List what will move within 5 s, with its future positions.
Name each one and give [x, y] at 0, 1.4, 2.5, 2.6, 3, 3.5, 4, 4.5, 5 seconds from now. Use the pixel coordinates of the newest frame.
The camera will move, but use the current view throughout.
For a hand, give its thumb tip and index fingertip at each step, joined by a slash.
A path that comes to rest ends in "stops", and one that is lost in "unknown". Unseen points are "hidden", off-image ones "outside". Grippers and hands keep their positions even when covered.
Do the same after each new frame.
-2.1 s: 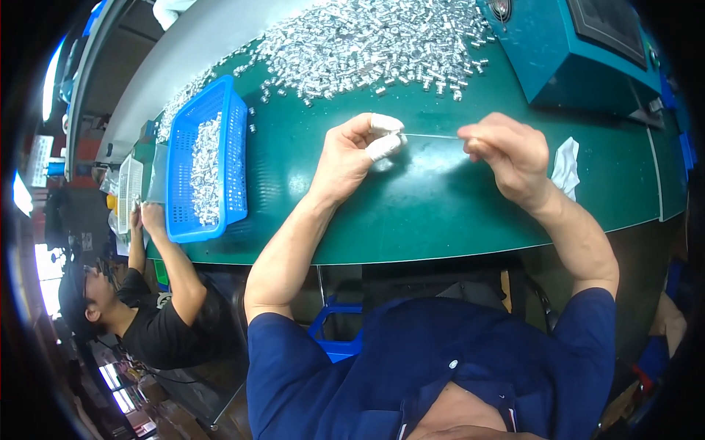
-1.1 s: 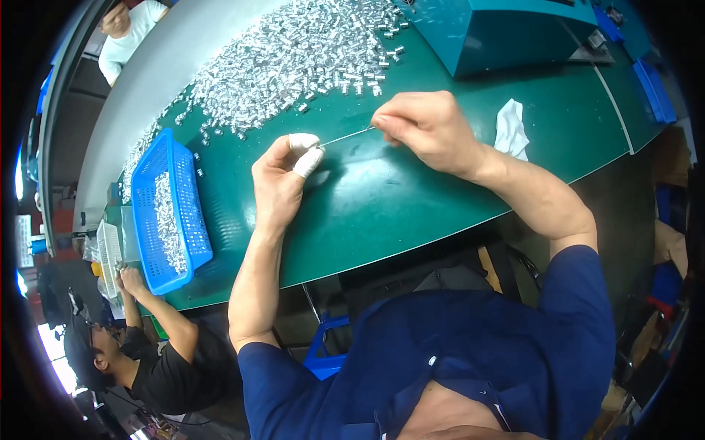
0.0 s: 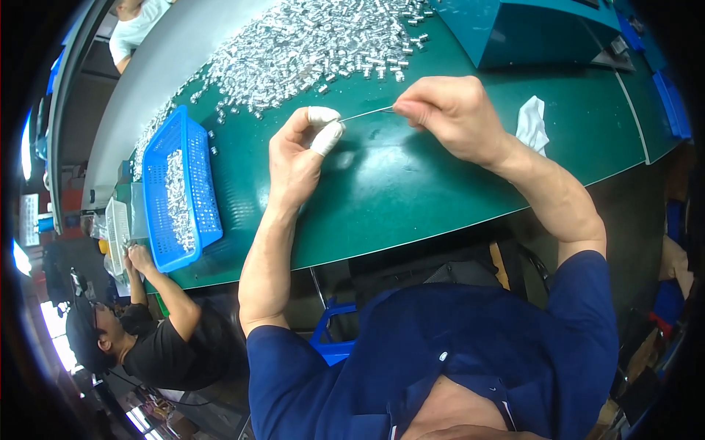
small silver metal fitting: [339, 122] [343, 117] [355, 135] [350, 132] [345, 128] [332, 123] [318, 126] [326, 130] [333, 128]
left hand: [339, 129]/[336, 118] [341, 126]/[335, 115] [354, 141]/[351, 128] [351, 139]/[345, 127] [346, 133]/[343, 125] [317, 125]/[315, 116] [328, 134]/[318, 117] [341, 137]/[326, 119] [341, 136]/[331, 119]
right hand: [398, 112]/[402, 111] [397, 92]/[397, 109] [397, 109]/[404, 121] [393, 108]/[403, 129] [393, 122]/[392, 102] [404, 101]/[407, 104] [408, 107]/[404, 97] [403, 127]/[396, 116] [401, 130]/[395, 119]

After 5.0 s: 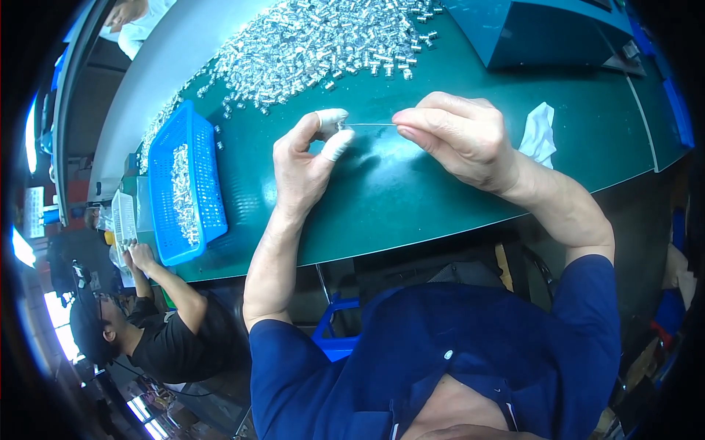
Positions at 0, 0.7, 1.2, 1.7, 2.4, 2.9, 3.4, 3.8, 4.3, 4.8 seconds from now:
thin metal needle tool: [373, 124] [379, 126] [377, 116] [388, 124] [395, 119] [393, 116] [374, 118] [378, 118] [379, 124] [377, 118]
small silver metal fitting: [340, 125] [356, 127] [357, 124] [367, 132] [365, 126] [362, 124] [351, 123] stops
left hand: [348, 133]/[338, 116] [350, 133]/[347, 119] [355, 130]/[349, 120] [365, 135]/[366, 133] [365, 131]/[358, 122] [365, 131]/[358, 122] [356, 132]/[352, 125] stops
right hand: [409, 130]/[403, 118] [407, 117]/[393, 111] [397, 104]/[387, 118] [418, 123]/[412, 105] [418, 109]/[419, 121] [412, 117]/[412, 114] [407, 113]/[402, 106] [406, 113]/[403, 103] [403, 116]/[402, 110] [401, 113]/[401, 113]

